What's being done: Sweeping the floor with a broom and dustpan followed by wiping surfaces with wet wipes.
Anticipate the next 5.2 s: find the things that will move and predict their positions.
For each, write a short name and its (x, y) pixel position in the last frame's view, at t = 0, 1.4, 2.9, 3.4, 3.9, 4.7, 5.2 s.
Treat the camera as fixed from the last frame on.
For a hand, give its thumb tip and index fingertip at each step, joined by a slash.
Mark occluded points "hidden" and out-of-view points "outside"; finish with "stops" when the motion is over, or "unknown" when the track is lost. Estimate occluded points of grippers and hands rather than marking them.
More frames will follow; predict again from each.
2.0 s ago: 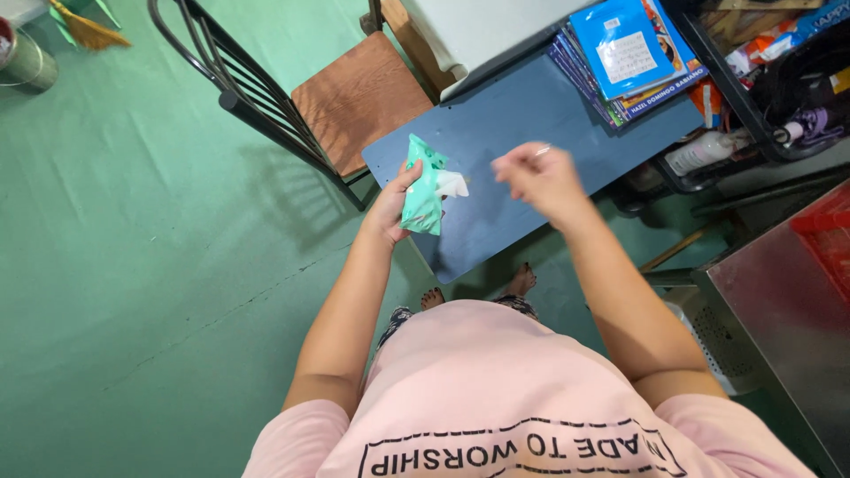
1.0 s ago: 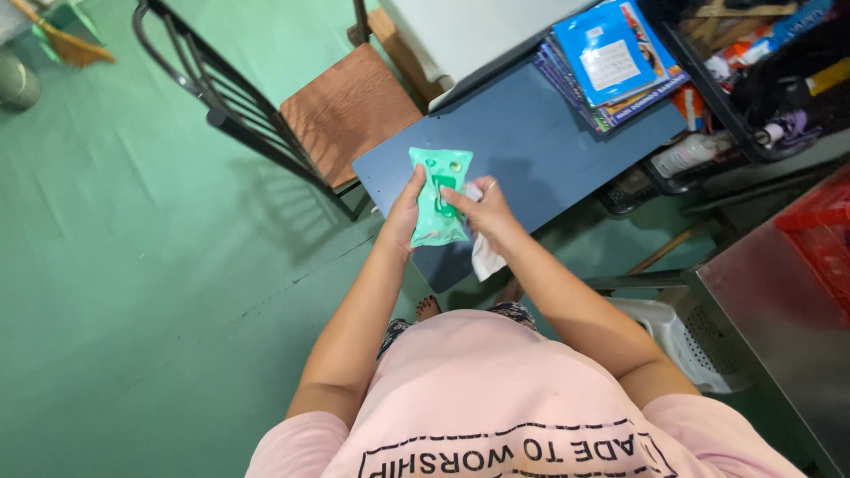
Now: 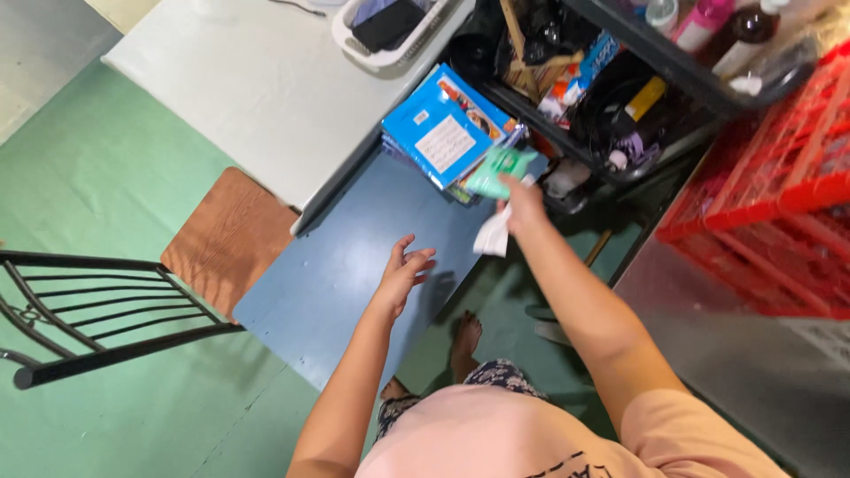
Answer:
green wet wipes pack: (502, 171) (527, 88) (527, 88) (527, 88) (527, 88) hidden hidden
white wet wipe: (494, 234) (442, 244) (397, 198) (284, 336) (406, 179) (294, 359) outside
left hand: (424, 251)/(412, 236) (431, 269)/(421, 254) (334, 323)/(346, 318) (286, 340)/(297, 333) (362, 306)/(365, 302) (261, 443)/(259, 434) outside
right hand: (502, 173)/(505, 172) (422, 221)/(421, 212) (371, 230)/(391, 199) (318, 367)/(300, 358) (377, 205)/(398, 177) (311, 386)/(281, 376) outside

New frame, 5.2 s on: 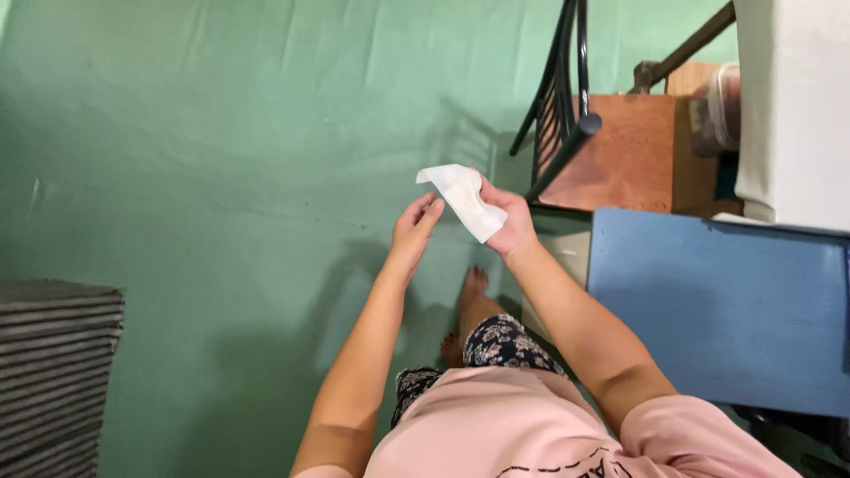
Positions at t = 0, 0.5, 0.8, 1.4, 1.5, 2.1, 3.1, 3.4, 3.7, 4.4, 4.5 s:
white wet wipe: (464, 199) (421, 1) outside outside outside outside outside (684, 45) (629, 141) (561, 173) (574, 143)
left hand: (438, 203)/(436, 194) outside outside outside outside outside outside (721, 14)/(734, 31) (696, 51)/(705, 67) (673, 69)/(672, 79) (674, 64)/(673, 74)
right hand: (486, 187)/(466, 169) outside outside outside outside outside (703, 16)/(710, 17) (662, 78)/(665, 83) (613, 137)/(601, 157) (580, 168)/(558, 182) (593, 138)/(570, 154)

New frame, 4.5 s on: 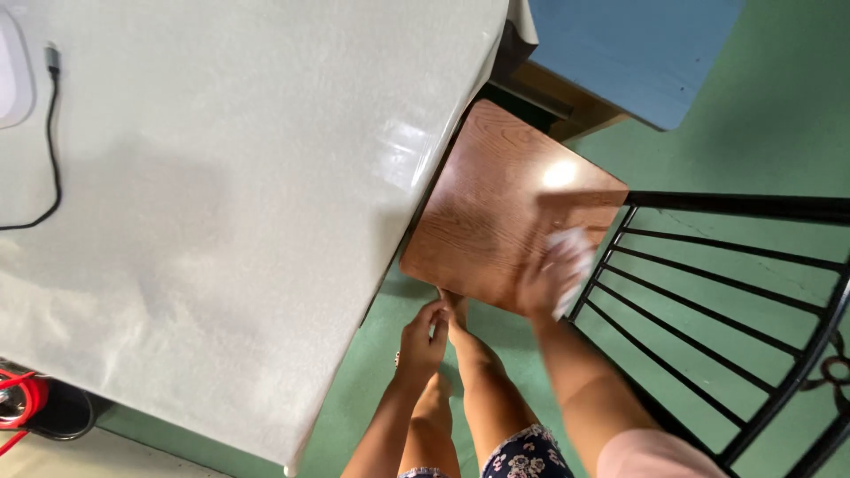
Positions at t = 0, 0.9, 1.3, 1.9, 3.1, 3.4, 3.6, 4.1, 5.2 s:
white wet wipe: (568, 255) (213, 402) (303, 130) (142, 242) outside outside (42, 336) (174, 135) (145, 185)
left hand: (446, 316)/(444, 303) outside/(205, 464) (169, 376)/(142, 370) (163, 357)/(137, 367) (155, 363)/(118, 374) (144, 368)/(113, 376) (92, 402)/(76, 409) (142, 360)/(118, 374) (149, 356)/(120, 376)
right hand: (539, 253)/(573, 242) (220, 442)/(194, 380) (280, 182)/(273, 121) (177, 311)/(128, 265) outside outside (76, 362)/(38, 359) (179, 203)/(137, 166) (166, 232)/(138, 187)

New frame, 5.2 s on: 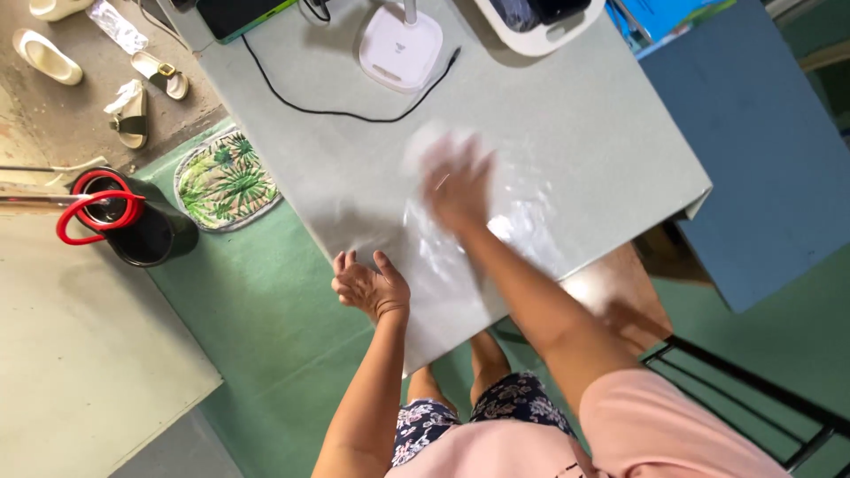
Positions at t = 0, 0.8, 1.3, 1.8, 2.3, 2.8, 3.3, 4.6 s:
white wet wipe: (442, 157) (376, 265) (492, 324) outside outside outside outside outside
left hand: (382, 252)/(350, 251) (322, 318)/(329, 305) (408, 311)/(412, 301) outside/(790, 473) outside outside outside outside
right hand: (432, 188)/(436, 155) (362, 299)/(360, 263) (495, 341)/(477, 315) outside outside outside outside outside

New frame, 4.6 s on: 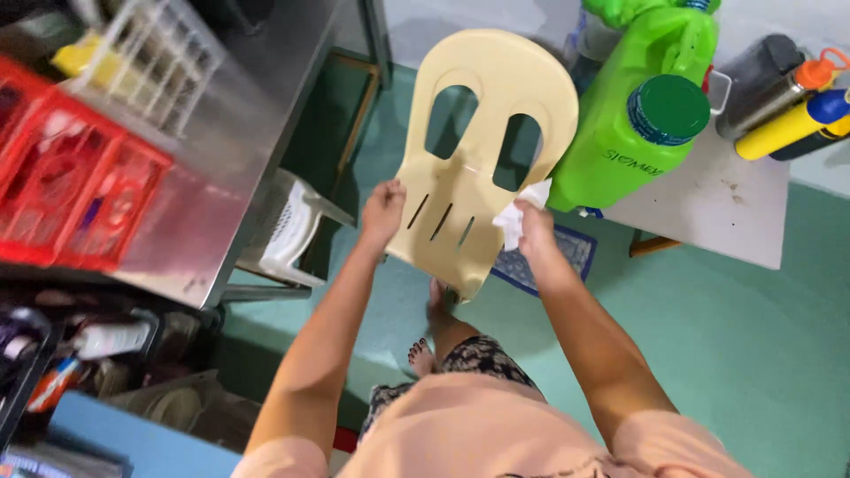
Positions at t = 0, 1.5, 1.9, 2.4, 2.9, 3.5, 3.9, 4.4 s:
white wet wipe: (522, 212) (509, 44) (498, 31) (422, 19) outside outside (238, 69) (169, 280)
beige plastic chair: (467, 173) (438, 87) (434, 70) (449, 41) stops
left hand: (402, 187)/(397, 182) outside outside (368, 68)/(361, 71) (285, 78)/(281, 80) (259, 126)/(255, 128) (222, 204)/(217, 203) (188, 301)/(189, 297)
right hand: (515, 197)/(513, 192) (506, 21)/(514, 36) (503, 2)/(505, 10) outside outside (287, 24)/(287, 14) (222, 105)/(225, 73) (186, 284)/(171, 285)

